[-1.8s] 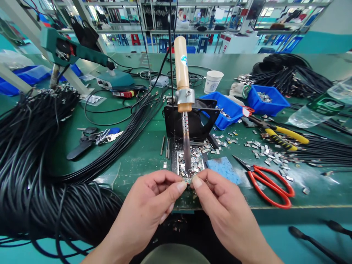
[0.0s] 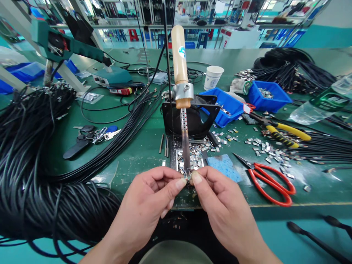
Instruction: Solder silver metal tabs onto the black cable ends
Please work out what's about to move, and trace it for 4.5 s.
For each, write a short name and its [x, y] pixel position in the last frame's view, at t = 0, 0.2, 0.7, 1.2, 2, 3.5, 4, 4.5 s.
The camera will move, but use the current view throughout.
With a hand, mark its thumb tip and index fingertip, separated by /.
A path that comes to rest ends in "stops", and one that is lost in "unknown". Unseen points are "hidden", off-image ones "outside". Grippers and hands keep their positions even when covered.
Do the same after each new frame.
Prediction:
black cable: [185, 180] [185, 180] [185, 180] [185, 180] [184, 197] [185, 181] stops
silver metal tab: [190, 177] [190, 177] [190, 177] [190, 178] [190, 194] [189, 178] stops
left hand: [187, 176]/[185, 183] [188, 176]/[185, 182] [188, 175]/[185, 183] [188, 176]/[184, 183] [187, 194]/[184, 196] [185, 179]/[186, 190] stops
right hand: [192, 172]/[191, 191] [192, 172]/[192, 190] [192, 171]/[192, 190] [192, 172]/[192, 191] [193, 184]/[196, 208] [192, 172]/[192, 191] stops

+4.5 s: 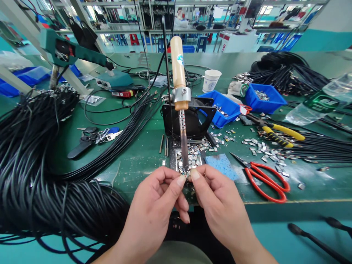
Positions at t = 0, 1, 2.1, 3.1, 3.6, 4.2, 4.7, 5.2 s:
silver metal tab: [189, 174] [186, 181] [189, 180] [189, 176] [190, 176] [188, 177] [188, 175] [188, 173]
right hand: [192, 169]/[191, 188] [204, 185]/[198, 180] [197, 185]/[197, 189] [191, 184]/[194, 192] [192, 183]/[195, 191] [194, 186]/[195, 193] [192, 185]/[194, 191] [192, 183]/[193, 189]

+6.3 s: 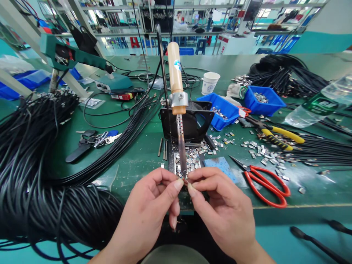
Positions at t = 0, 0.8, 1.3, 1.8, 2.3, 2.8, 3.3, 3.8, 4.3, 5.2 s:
black cable: [182, 180] [182, 180] [182, 182] [181, 186] [180, 186] [181, 182] [182, 182] [182, 182] [182, 182] [181, 189]
silver metal tab: [186, 179] [186, 179] [185, 180] [188, 181] [184, 183] [185, 180] [186, 179] [186, 178] [186, 179] [185, 187]
left hand: [183, 178]/[182, 188] [183, 178]/[182, 188] [183, 179]/[182, 190] [183, 183]/[182, 194] [185, 182]/[183, 193] [185, 180]/[183, 190] [185, 179]/[184, 191] [184, 180]/[183, 191] [184, 180]/[183, 191] [182, 185]/[180, 197]
right hand: [191, 189]/[192, 195] [190, 188]/[190, 191] [192, 191]/[193, 195] [194, 183]/[195, 190] [186, 179]/[191, 188] [187, 176]/[192, 185] [189, 176]/[193, 183] [189, 175]/[191, 183] [190, 176]/[193, 182] [196, 172]/[198, 176]

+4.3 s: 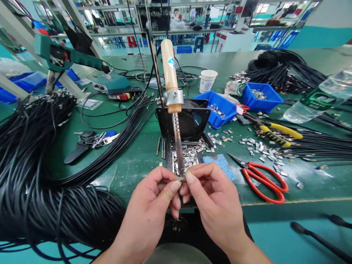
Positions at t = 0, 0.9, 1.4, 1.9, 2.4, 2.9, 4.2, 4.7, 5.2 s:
blue sponge: [219, 165] [219, 165] [219, 165] [219, 165] [219, 165] [219, 165] [182, 203] [183, 201] [220, 195]
black cable: [179, 180] [178, 187] [179, 183] [181, 185] [181, 185] [179, 188] [171, 219] [171, 222] [166, 237]
silver metal tab: [183, 177] [182, 185] [183, 185] [184, 188] [183, 188] [182, 196] [175, 216] [175, 220] [171, 233]
left hand: [182, 178]/[180, 189] [180, 183]/[178, 195] [180, 181]/[181, 191] [182, 179]/[182, 190] [182, 180]/[181, 191] [182, 186]/[180, 195] [175, 221]/[170, 181] [174, 228]/[170, 186] [169, 231]/[165, 232]
right hand: [187, 174]/[190, 180] [193, 170]/[196, 174] [188, 191]/[187, 194] [189, 192]/[189, 198] [189, 193]/[189, 198] [191, 199]/[191, 204] [193, 187]/[201, 205] [194, 192]/[202, 208] [232, 201]/[228, 199]

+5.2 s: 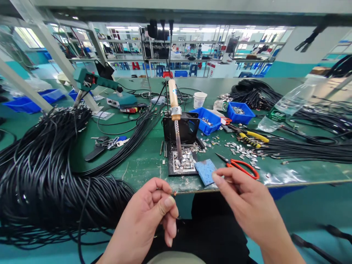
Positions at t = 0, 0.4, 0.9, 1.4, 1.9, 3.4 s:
black cable: [172, 196] [173, 197] [177, 205] [184, 219] [184, 219] [182, 208]
silver metal tab: [175, 194] [176, 194] [180, 201] [189, 216] [189, 217] [185, 206]
left hand: [174, 191]/[171, 194] [175, 191]/[172, 197] [180, 198]/[173, 203] [188, 210]/[175, 216] [187, 212]/[175, 218] [179, 212]/[182, 217]
right hand: [213, 175]/[212, 177] [183, 195]/[177, 195] [182, 200]/[182, 209] [191, 204]/[186, 209] [190, 209]/[186, 216] [186, 199]/[187, 212]

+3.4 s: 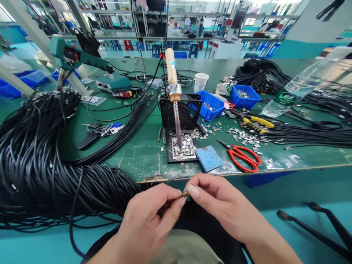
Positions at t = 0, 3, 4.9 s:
black cable: [182, 195] [157, 188] hidden
left hand: [179, 199]/[183, 204] [160, 186]/[152, 202] unknown
right hand: [187, 187]/[188, 199] [253, 161]/[253, 162] [253, 85]/[256, 81]

